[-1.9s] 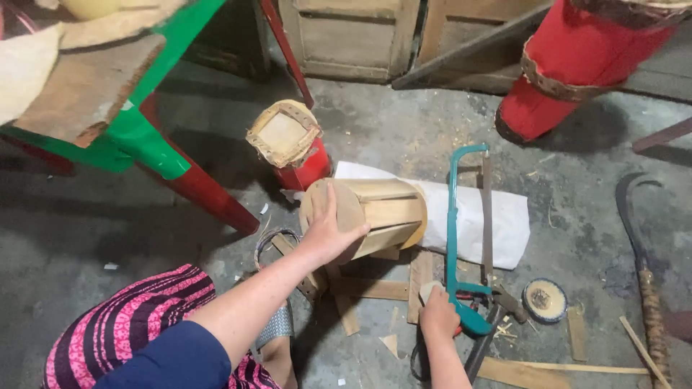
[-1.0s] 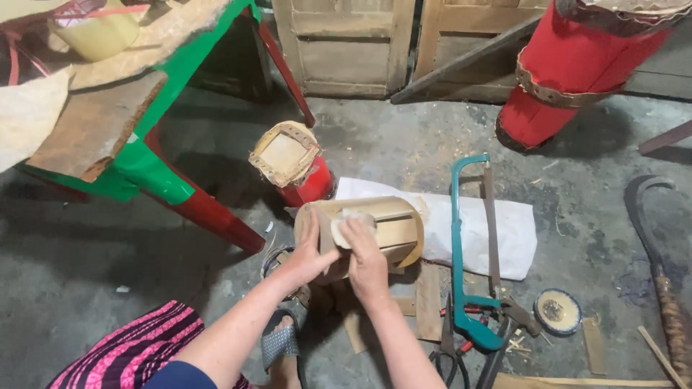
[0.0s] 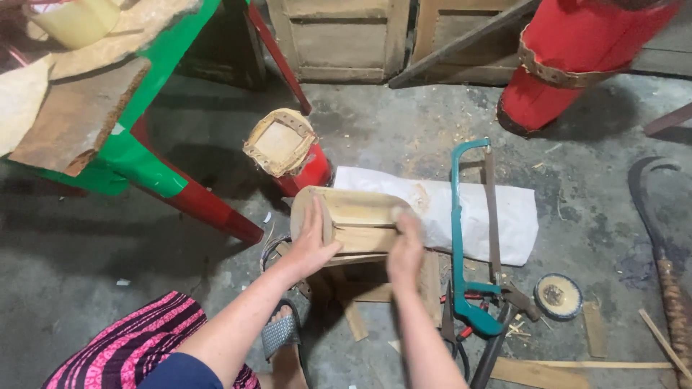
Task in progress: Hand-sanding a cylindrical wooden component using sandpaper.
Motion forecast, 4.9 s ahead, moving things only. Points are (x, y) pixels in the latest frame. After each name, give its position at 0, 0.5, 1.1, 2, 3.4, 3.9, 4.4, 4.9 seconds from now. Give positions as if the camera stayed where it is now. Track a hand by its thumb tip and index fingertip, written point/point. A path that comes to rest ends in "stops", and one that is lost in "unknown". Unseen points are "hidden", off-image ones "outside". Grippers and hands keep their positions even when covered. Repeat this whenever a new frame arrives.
slatted wooden cylinder: (357, 225) (356, 227) (360, 231) (355, 227) (372, 225) (363, 224) (360, 226) (358, 228)
piece of sandpaper: (403, 216) (358, 224) (417, 227) (440, 223) (426, 241) (426, 237) (377, 218) (405, 219)
left hand: (344, 246)/(317, 194) (343, 244)/(317, 197) (356, 268)/(347, 210) (348, 259)/(334, 204) (385, 248)/(352, 186) (374, 242)/(344, 179) (355, 243)/(326, 185) (353, 246)/(325, 190)
right hand: (401, 222)/(406, 212) (361, 245)/(347, 225) (417, 242)/(417, 225) (441, 239)/(441, 224) (420, 239)/(432, 243) (422, 247)/(432, 249) (387, 237)/(376, 217) (402, 236)/(395, 215)

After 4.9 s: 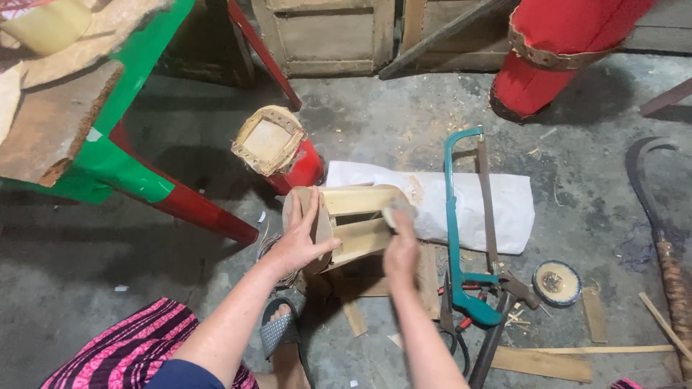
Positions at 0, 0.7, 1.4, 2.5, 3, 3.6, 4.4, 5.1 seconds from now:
slatted wooden cylinder: (349, 225) (349, 228) (349, 231) (360, 215) (364, 216) (357, 216) (353, 224) (353, 222)
piece of sandpaper: (398, 213) (380, 210) (399, 213) (432, 217) (428, 213) (356, 215) (411, 202) (384, 209)
left hand: (344, 243)/(315, 187) (349, 259)/(328, 194) (346, 260)/(326, 196) (367, 256)/(356, 200) (359, 255)/(351, 203) (340, 247)/(329, 194) (343, 264)/(337, 207) (337, 261)/(325, 203)
right hand: (396, 231)/(388, 209) (380, 234)/(375, 214) (400, 238)/(390, 213) (428, 225)/(432, 217) (426, 228)/(425, 213) (368, 240)/(346, 213) (412, 226)/(405, 204) (395, 232)/(383, 208)

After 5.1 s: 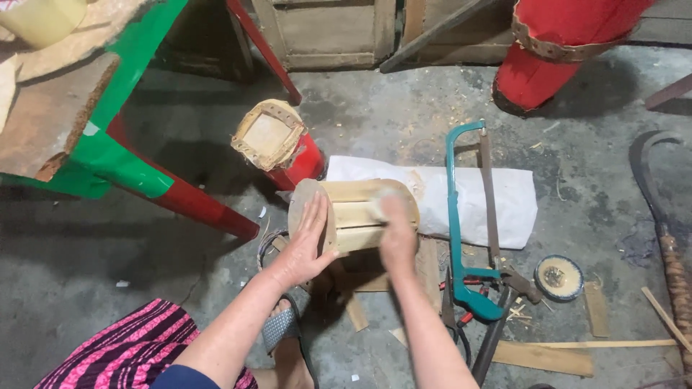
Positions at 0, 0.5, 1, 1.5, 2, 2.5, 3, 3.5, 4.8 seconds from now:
piece of sandpaper: (385, 203) (439, 205) (421, 210) (432, 212) (391, 201) (385, 204) (405, 206) (413, 201) (434, 212)
left hand: (338, 255)/(326, 197) (339, 262)/(332, 203) (354, 246)/(318, 181) (338, 249)/(329, 194) (342, 248)/(328, 194) (344, 247)/(332, 193) (347, 243)/(326, 187) (349, 258)/(348, 204) (368, 255)/(337, 194)
right hand: (396, 226)/(384, 202) (440, 222)/(437, 208) (407, 215)/(411, 203) (429, 220)/(431, 221) (400, 220)/(385, 202) (393, 225)/(383, 206) (407, 227)/(401, 203) (415, 221)/(400, 200) (423, 209)/(436, 210)

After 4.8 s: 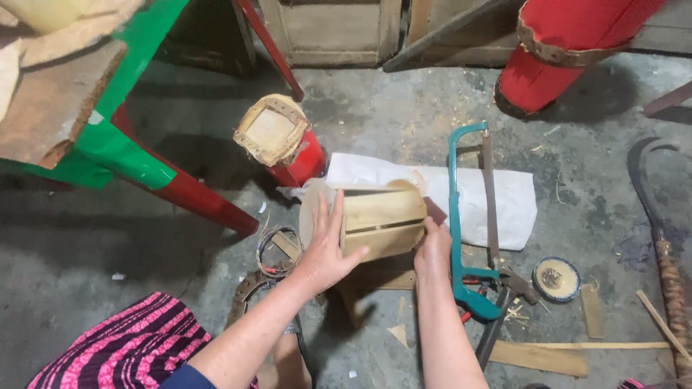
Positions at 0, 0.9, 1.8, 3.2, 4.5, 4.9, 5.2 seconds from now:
slatted wooden cylinder: (363, 220) (364, 204) (365, 205) (375, 215) stops
piece of sandpaper: (435, 212) (399, 199) (397, 211) (395, 200) (453, 221) (388, 205) (412, 208)
left hand: (370, 252)/(340, 190) (347, 236)/(334, 189) (351, 235)/(340, 188) (360, 252)/(368, 213) (363, 255)/(360, 199) (370, 246)/(362, 198) (363, 247)/(351, 197)
right hand: (424, 208)/(437, 209) (413, 226)/(397, 196) (411, 229)/(392, 209) (406, 228)/(390, 202) (443, 214)/(444, 217) (394, 230)/(380, 201) (415, 229)/(405, 203)

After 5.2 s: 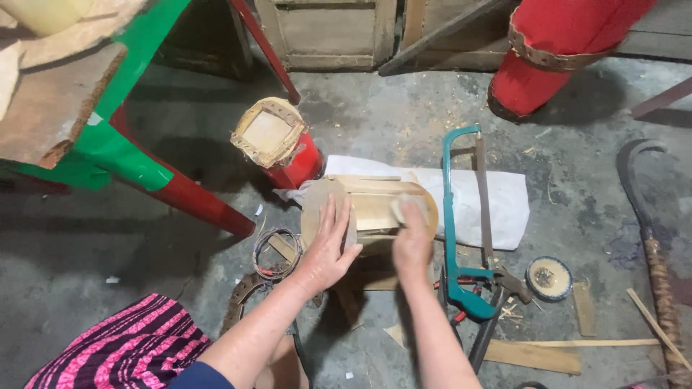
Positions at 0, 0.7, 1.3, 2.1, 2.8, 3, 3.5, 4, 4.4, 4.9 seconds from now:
slatted wooden cylinder: (368, 213) (369, 213) (366, 211) (368, 216) (367, 219) (368, 220) (366, 220) (361, 235) (367, 217) (367, 215)
piece of sandpaper: (407, 209) (420, 213) (393, 202) (407, 210) (400, 205) (397, 208) (380, 201) (431, 228) (437, 221) (401, 209)
left hand: (359, 248)/(347, 198) (365, 246)/(355, 197) (354, 236)/(337, 189) (359, 249)/(350, 201) (361, 258)/(356, 208) (364, 261)/(361, 211) (359, 260)/(360, 211) (364, 241)/(330, 192) (357, 258)/(354, 200) (356, 253)/(345, 196)
right hand: (410, 230)/(400, 205) (437, 206)/(437, 203) (381, 221)/(382, 208) (403, 221)/(394, 207) (394, 220)/(384, 204) (389, 218)/(381, 202) (376, 217)/(366, 202) (428, 229)/(425, 221) (432, 219)/(428, 208) (393, 223)/(393, 201)

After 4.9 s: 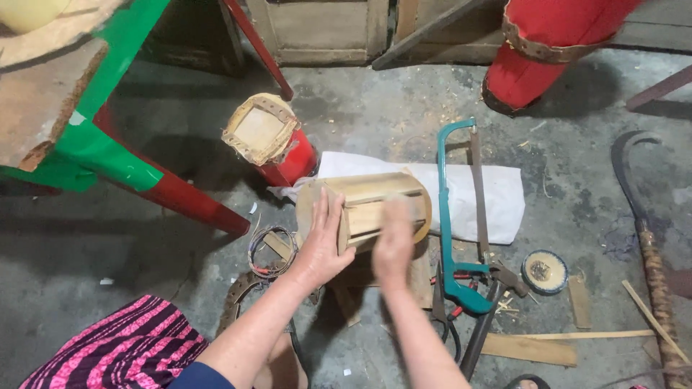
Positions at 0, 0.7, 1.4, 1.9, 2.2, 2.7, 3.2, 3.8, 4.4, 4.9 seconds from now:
slatted wooden cylinder: (363, 212) (363, 213) (360, 212) (362, 216) (364, 216) (363, 216) (367, 228) (368, 218) (359, 216) (362, 213)
piece of sandpaper: (398, 205) (419, 205) (382, 205) (370, 199) (374, 202) (388, 203) (432, 218) (439, 219) (402, 202) (361, 208)
left hand: (352, 250)/(341, 193) (350, 249)/(336, 191) (349, 250)/(334, 192) (348, 257)/(348, 202) (351, 256)/(352, 202) (347, 255)/(344, 200) (371, 253)/(346, 197) (365, 253)/(360, 199) (349, 250)/(336, 195) (349, 246)/(335, 192)
right hand: (389, 220)/(389, 198) (404, 218)/(399, 203) (377, 224)/(365, 210) (366, 221)/(355, 205) (372, 226)/(361, 206) (385, 217)/(369, 204) (437, 223)/(434, 219) (444, 220)/(435, 219) (399, 217)/(388, 204) (355, 228)/(342, 210)

